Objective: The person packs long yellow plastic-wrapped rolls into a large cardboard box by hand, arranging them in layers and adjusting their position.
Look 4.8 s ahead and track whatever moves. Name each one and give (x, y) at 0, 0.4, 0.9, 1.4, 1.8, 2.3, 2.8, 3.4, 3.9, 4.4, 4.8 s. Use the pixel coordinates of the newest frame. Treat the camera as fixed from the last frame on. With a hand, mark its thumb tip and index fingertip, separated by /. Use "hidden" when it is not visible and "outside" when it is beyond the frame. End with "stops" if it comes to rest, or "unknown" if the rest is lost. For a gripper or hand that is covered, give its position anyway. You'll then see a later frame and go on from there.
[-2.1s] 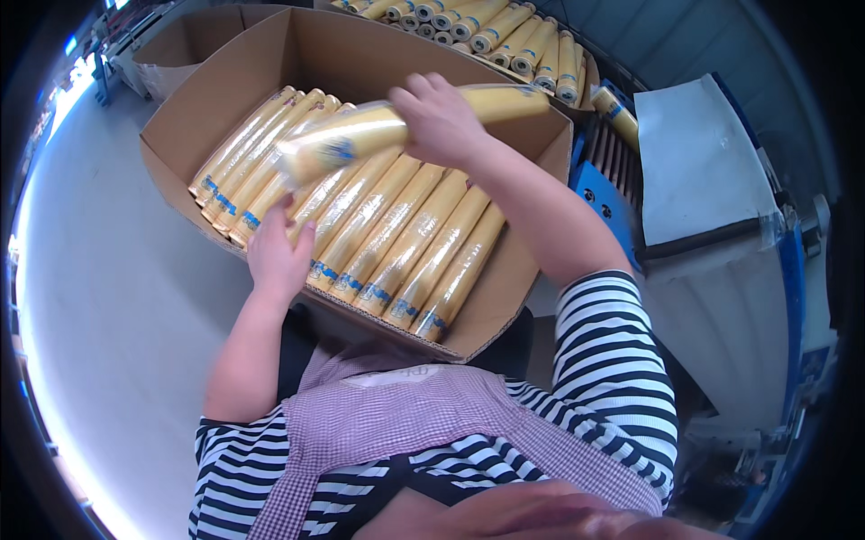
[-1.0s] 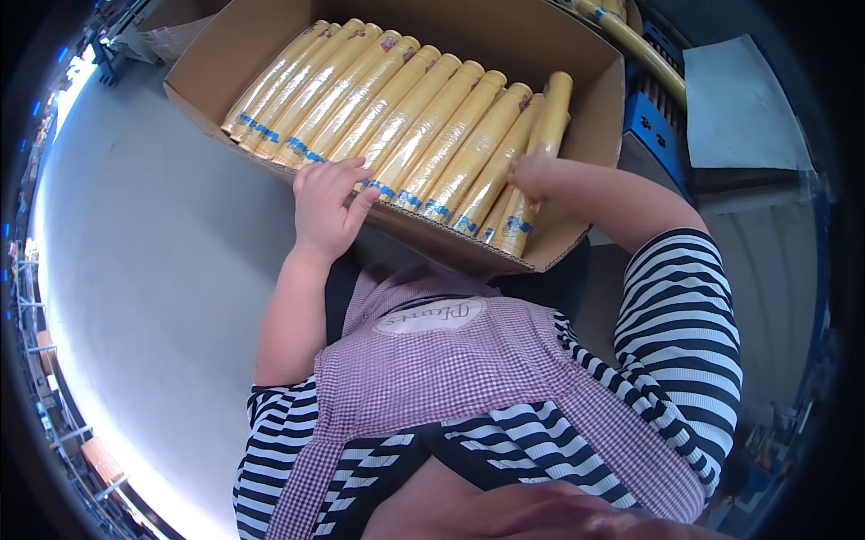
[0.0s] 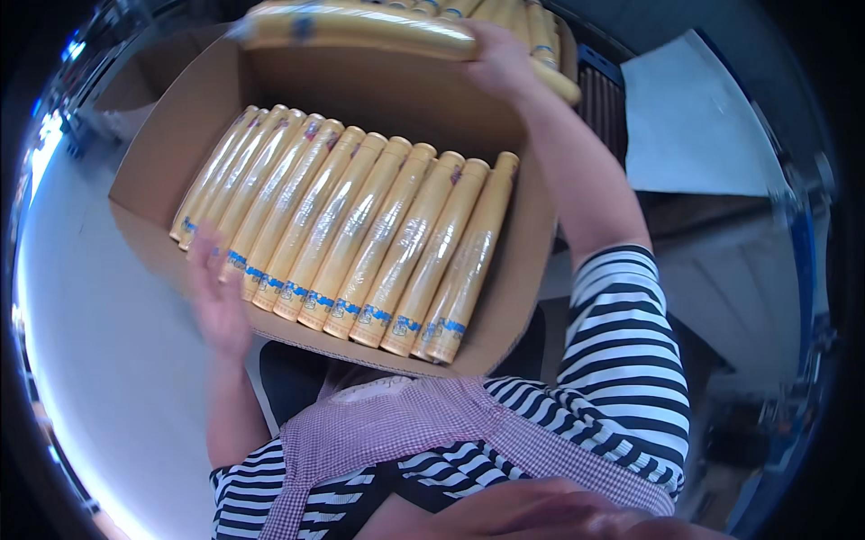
yellow plastic-wrapped roll: (432, 36) (216, 284) (321, 324) (456, 244) (452, 242) (452, 260) stops
yellow plastic-wrapped roll: hidden hidden hidden hidden hidden hidden (630, 152) (596, 106) (533, 84) (164, 136) (221, 142)
left hand: (229, 272)/(211, 236) (116, 375)/(80, 335) (334, 418)/(282, 397) (338, 319)/(337, 315) (334, 316)/(336, 311) (331, 312)/(325, 316) (326, 313)/(321, 317) (328, 317)/(324, 322) (333, 325)/(334, 318) (160, 243)/(173, 217) (270, 298)/(267, 297)
right hand: (452, 61)/(456, 24) (303, 217)/(271, 175) (380, 172)/(348, 155) (465, 239)/(454, 234) (456, 232)/(434, 209) (495, 273)/(489, 245) (490, 270)/(487, 243) (593, 118)/(592, 88) (524, 91)/(513, 60) (188, 133)/(186, 75) (246, 128)/(218, 119)

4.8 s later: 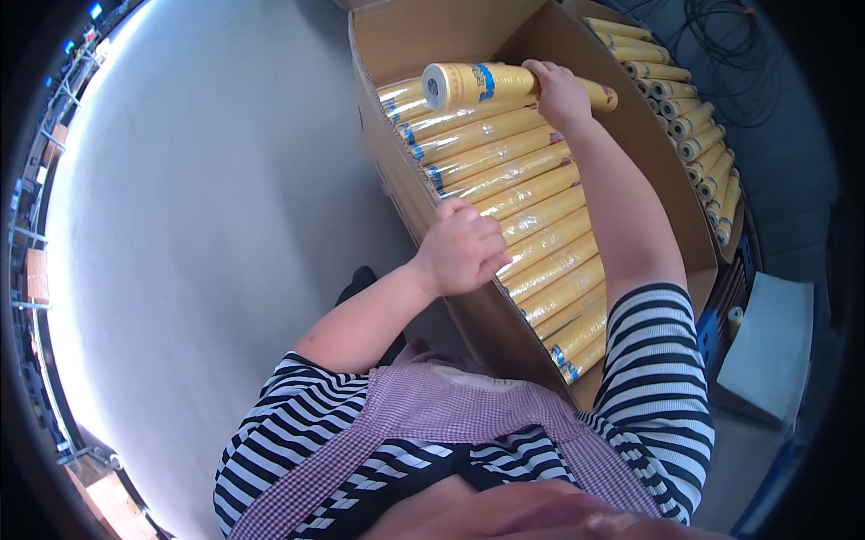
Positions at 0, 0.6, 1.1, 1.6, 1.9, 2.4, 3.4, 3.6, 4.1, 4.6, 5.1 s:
yellow plastic-wrapped roll: (584, 331) (584, 331) (584, 331) (584, 331) (584, 331) (584, 331) (584, 331) (597, 319) (507, 69) (424, 66) (430, 69)
yellow plastic-wrapped roll: (524, 86) (449, 97) (440, 100) (440, 100) (440, 100) (440, 100) (440, 100) (440, 100) (440, 100) hidden hidden
yellow plastic-wrapped roll: (734, 321) (734, 321) (733, 273) (680, 220) (543, 88) (436, 82) (414, 86) (414, 86) (414, 86) hidden hidden
left hand: (509, 257)/(496, 251) (497, 279)/(500, 273) (470, 255)/(461, 251) (499, 251)/(493, 246) (497, 262)/(492, 257) (467, 256)/(484, 249) (473, 255)/(475, 248) (472, 256)/(475, 245) (481, 252)/(483, 244) (474, 253)/(489, 243) (472, 255)/(488, 248)
right hand: (539, 94)/(526, 65) (441, 106)/(435, 76) (725, 275)/(748, 258) (675, 227)/(673, 187) (506, 104)/(477, 83) (407, 98)/(401, 92) (614, 310)/(605, 294) (602, 345)/(591, 320) (529, 77)/(520, 61) (389, 82)/(398, 58) (383, 93)/(386, 82)

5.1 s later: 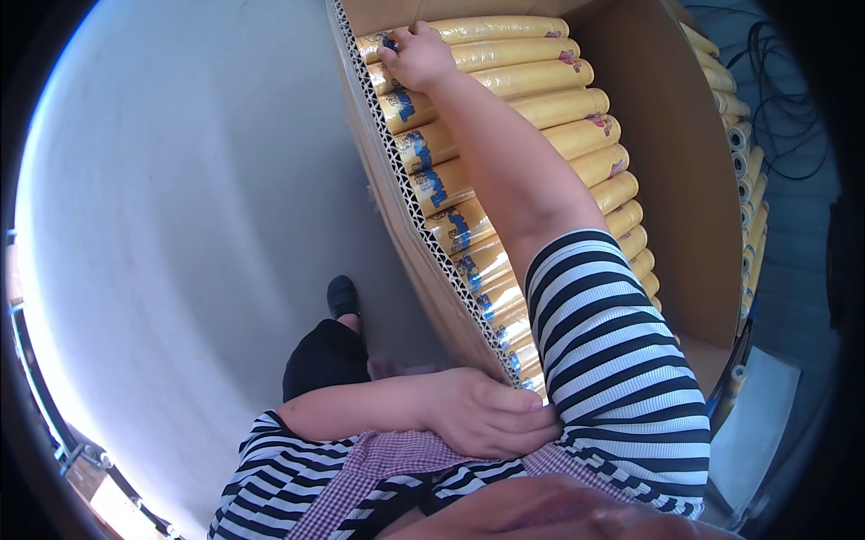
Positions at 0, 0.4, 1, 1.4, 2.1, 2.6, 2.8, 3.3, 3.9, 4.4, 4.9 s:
yellow plastic-wrapped roll: (462, 31) (487, 33) stops
yellow plastic-wrapped roll: (730, 394) (735, 384) (737, 379) (756, 396) (680, 417) (605, 384) (612, 393) (627, 405) stops
left hand: (517, 432)/(540, 426) (527, 459)/(531, 438) (498, 415)/(481, 397) (522, 407)/(503, 392) (565, 464)/(563, 438) (545, 473)/(532, 460) (549, 470)/(534, 457) (580, 437)/(585, 418) (566, 455)/(564, 437) (572, 459)/(575, 435) (570, 443)/(571, 425)
right hand: (384, 58)/(390, 41) (477, 96)/(487, 63) (725, 382)/(742, 369) (733, 337)/(757, 318) (687, 345)/(688, 326) (588, 391)/(580, 367) (592, 402)/(590, 364) (551, 505)/(581, 492) (552, 487)/(574, 486) (560, 496)/(579, 496) (570, 477)/(580, 475)

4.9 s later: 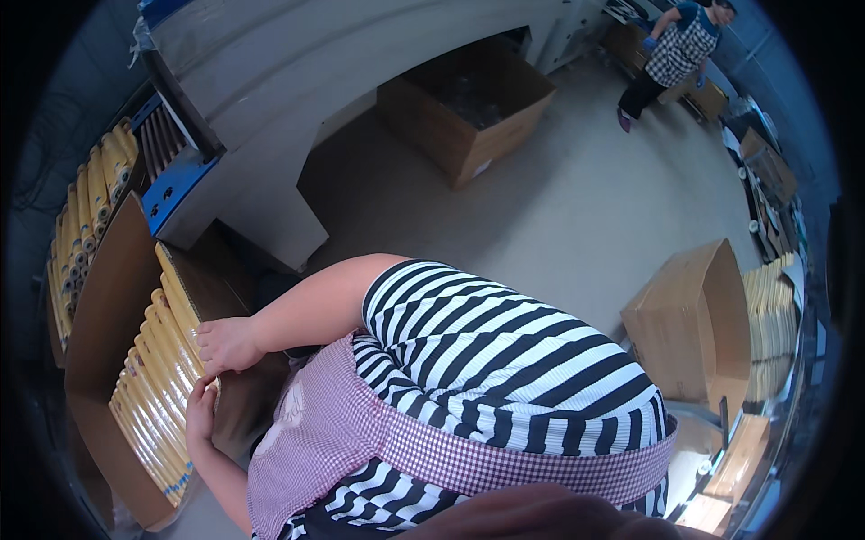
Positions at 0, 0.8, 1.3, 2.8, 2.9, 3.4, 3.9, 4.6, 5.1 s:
yellow plastic-wrapped roll: hidden hidden (118, 194) (155, 359) (190, 346) (195, 332) (186, 330) stops
left hand: (213, 390)/(215, 378) (221, 374)/(216, 361) (222, 379)/(217, 362) (158, 447)/(149, 441) (170, 433)/(164, 431) (177, 420)/(170, 421) (181, 419)/(178, 420) (196, 426)/(198, 428) (197, 431)/(199, 433)
right hand: (230, 372)/(220, 372) (247, 362)/(230, 360) (248, 367)/(228, 362) (175, 365)/(173, 378) (213, 360)/(210, 370) (230, 368)/(220, 372) (183, 333)/(166, 325) (203, 339)/(192, 328) (198, 347)/(187, 334)

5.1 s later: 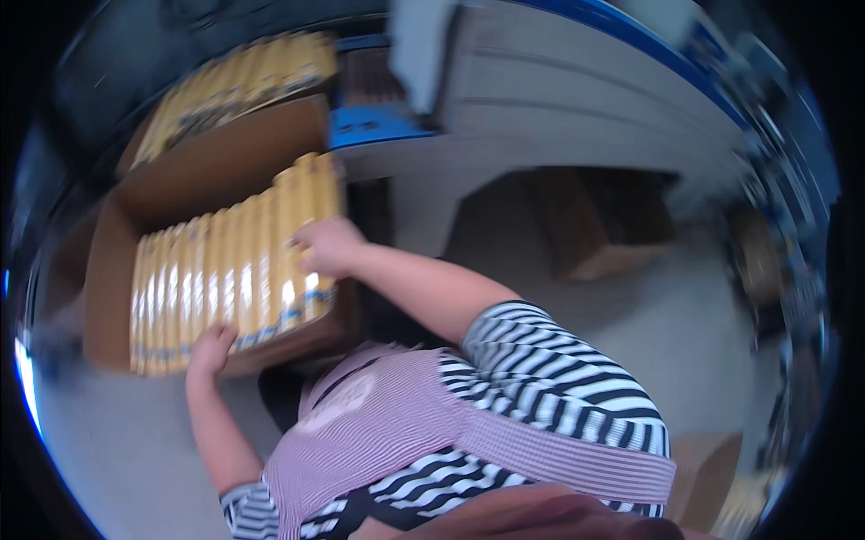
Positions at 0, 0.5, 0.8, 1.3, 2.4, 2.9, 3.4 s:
right hand: (306, 263)/(301, 245) (444, 307)/(442, 281) (439, 327)/(445, 299) (438, 329)/(445, 300) unknown

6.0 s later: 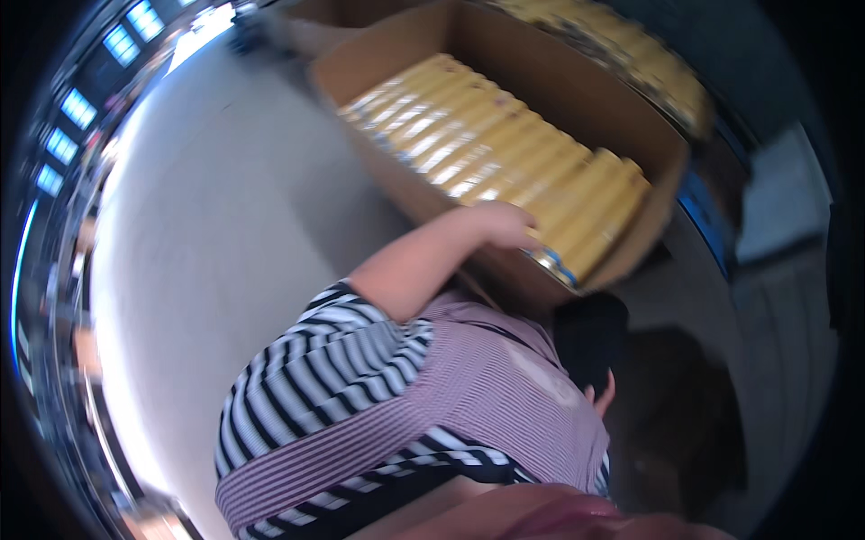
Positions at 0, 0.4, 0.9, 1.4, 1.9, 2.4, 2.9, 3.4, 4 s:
yellow plastic-wrapped roll: hidden hidden hidden hidden hidden hidden hidden (739, 186) (722, 166)
left hand: (536, 249)/(531, 227) (526, 230)/(531, 211) (519, 223)/(529, 206) (517, 216)/(522, 207) (515, 216)/(520, 208) (515, 216)/(522, 209) (518, 216)/(525, 208) (530, 234)/(532, 217) (532, 246)/(538, 230)

